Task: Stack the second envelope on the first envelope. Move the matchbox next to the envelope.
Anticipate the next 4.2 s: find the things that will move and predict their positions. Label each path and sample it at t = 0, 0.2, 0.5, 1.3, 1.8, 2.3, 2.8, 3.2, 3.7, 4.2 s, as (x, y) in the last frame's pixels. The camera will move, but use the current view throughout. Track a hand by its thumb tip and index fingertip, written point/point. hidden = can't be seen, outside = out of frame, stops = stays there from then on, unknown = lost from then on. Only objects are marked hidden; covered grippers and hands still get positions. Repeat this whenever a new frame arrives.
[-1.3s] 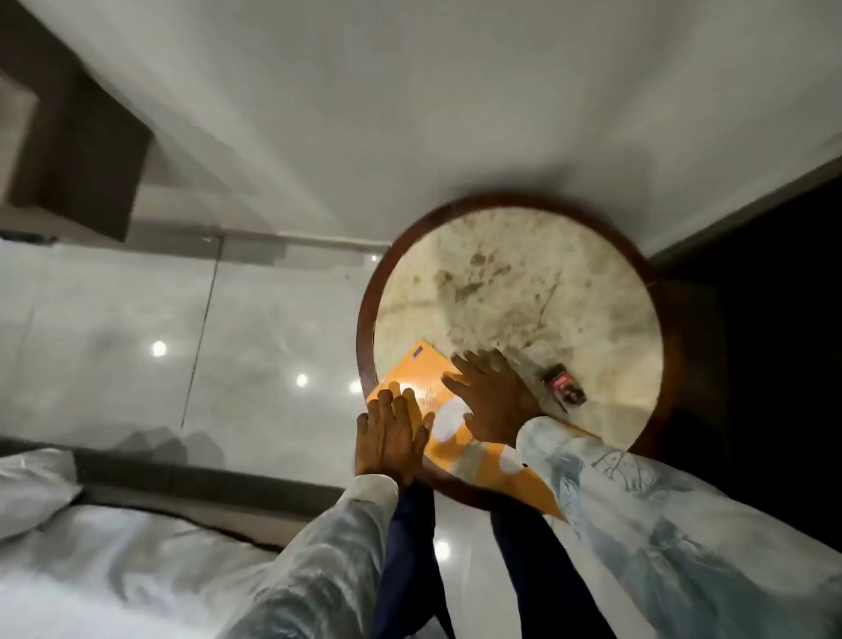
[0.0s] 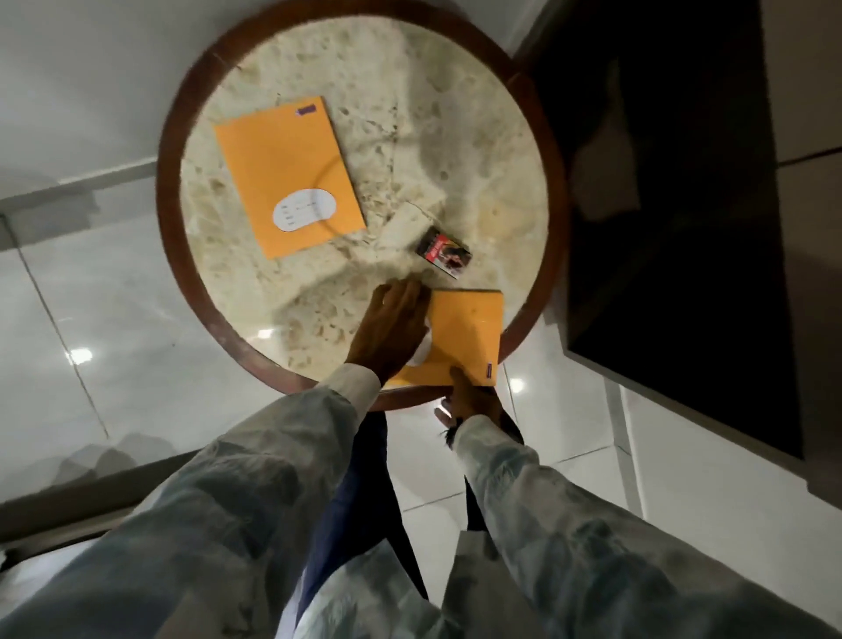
orange envelope with white label: (289, 177) (289, 177) (289, 177) (289, 177) (289, 177) (302, 166) (333, 146) hidden hidden hidden
orange envelope with white label: (445, 339) (450, 348) (418, 266) (309, 191) (312, 193) (299, 183) (312, 161) (303, 164) (313, 175) (313, 175)
red and black matchbox: (445, 252) (445, 252) (432, 226) (395, 152) (437, 144) (436, 148) (436, 148) (436, 148) (433, 140) (423, 157)
left hand: (420, 323)/(416, 289) (426, 341)/(424, 297) (392, 292)/(381, 282) (305, 225)/(249, 201) (300, 223)/(249, 200) (281, 198)/(253, 198) (275, 192)/(251, 154) (287, 197)/(250, 168) (308, 185)/(270, 155) (340, 195)/(309, 168)
right hand: (448, 367)/(453, 388) (451, 368)/(450, 391) (422, 305)/(442, 307) (340, 180)/(396, 160) (398, 176)/(445, 147) (319, 181)/(340, 158) (330, 159)/(347, 116) (329, 167)/(352, 144) (414, 149)/(433, 124) (419, 177)/(409, 125)

